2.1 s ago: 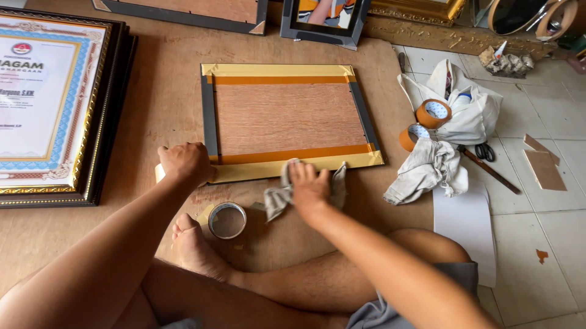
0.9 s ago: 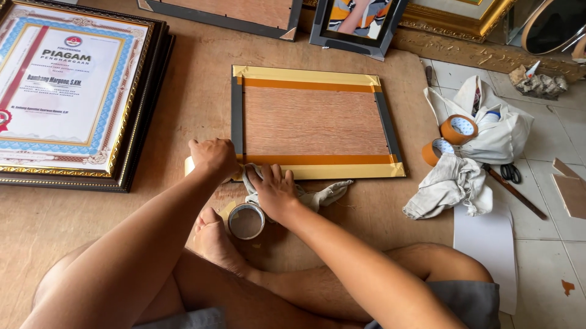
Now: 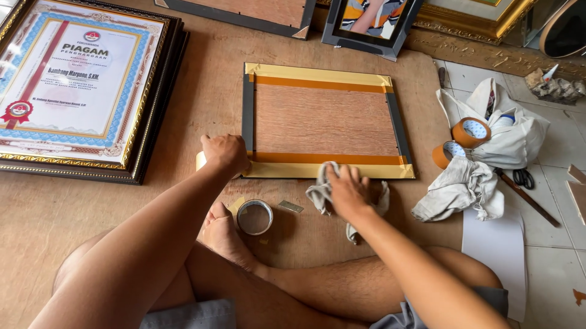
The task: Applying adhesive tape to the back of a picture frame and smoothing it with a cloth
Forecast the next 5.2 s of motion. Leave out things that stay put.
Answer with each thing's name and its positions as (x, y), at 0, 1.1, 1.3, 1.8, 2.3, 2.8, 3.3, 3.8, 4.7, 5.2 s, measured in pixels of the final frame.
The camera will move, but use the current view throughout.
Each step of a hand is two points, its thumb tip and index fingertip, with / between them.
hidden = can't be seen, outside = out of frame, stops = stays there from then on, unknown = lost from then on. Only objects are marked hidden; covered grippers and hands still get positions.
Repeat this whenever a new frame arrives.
grey-white wiping cloth: (330, 194) (303, 193) (307, 193) (302, 193) (302, 194) (300, 194) (301, 195) (273, 190) (346, 190) (286, 193)
left hand: (247, 168)/(235, 154) (249, 157)/(238, 154) (247, 158)/(238, 155) (245, 155)/(238, 152) (242, 154)/(234, 153) (244, 147)/(232, 153) stops
right hand: (331, 190)/(328, 168) (278, 183)/(258, 169) (277, 187)/(252, 174) (274, 186)/(250, 174) (265, 185)/(243, 177) (262, 178)/(244, 174) (260, 178)/(240, 173) (286, 188)/(268, 181) (348, 193)/(350, 172) (277, 191)/(248, 179)

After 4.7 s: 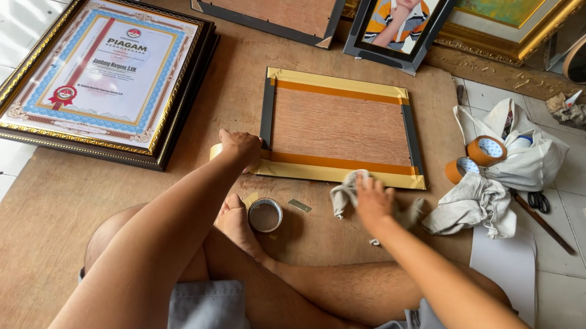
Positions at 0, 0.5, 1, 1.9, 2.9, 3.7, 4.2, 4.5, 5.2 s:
grey-white wiping cloth: (355, 195) (298, 191) (287, 191) (347, 200) (366, 199) (376, 209) stops
tan tape roll with pink core: (218, 153) (217, 152) (217, 153) (218, 154) (220, 152) (233, 160) (221, 153) (217, 152) (216, 153)
small metal cutter blade: (299, 205) (299, 205) (299, 205) (299, 205) (299, 205) (291, 205) (264, 153) hidden hidden
left hand: (260, 147)/(250, 150) (262, 144)/(250, 148) (262, 145)/(251, 149) (257, 164)/(252, 146) (255, 168)/(255, 147) (255, 150)/(248, 142) (253, 147)/(254, 146) (251, 148)/(250, 146) (249, 153)/(247, 144)
right hand: (358, 198)/(361, 178) (289, 189)/(263, 174) (295, 188)/(272, 179) (358, 191)/(358, 169) (376, 202)/(370, 178) (298, 211)/(298, 206) (264, 162)/(267, 165) (257, 155)/(261, 159) (254, 169)/(259, 171)

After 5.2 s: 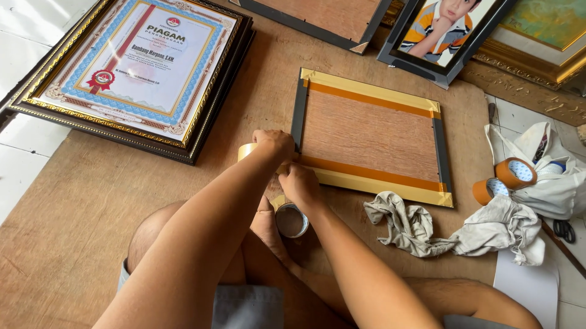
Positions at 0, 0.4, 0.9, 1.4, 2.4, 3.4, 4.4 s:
grey-white wiping cloth: (404, 225) (404, 225) (404, 225) (407, 249) (421, 249) stops
tan tape roll with pink core: (248, 153) (250, 151) (261, 148) (328, 188) (330, 217) (328, 230) (325, 220)
left hand: (282, 156)/(280, 146) (282, 160)/(281, 147) (291, 164)/(293, 148) (358, 183)/(343, 164) (332, 201)/(331, 181) (336, 217)/(332, 194) (305, 148)/(286, 137)
right hand: (283, 172)/(287, 174) (296, 173)/(305, 174) (308, 182)/(313, 183) (397, 214)/(396, 222) (361, 176)/(362, 178) (284, 178)/(297, 167) (434, 181)/(453, 172)

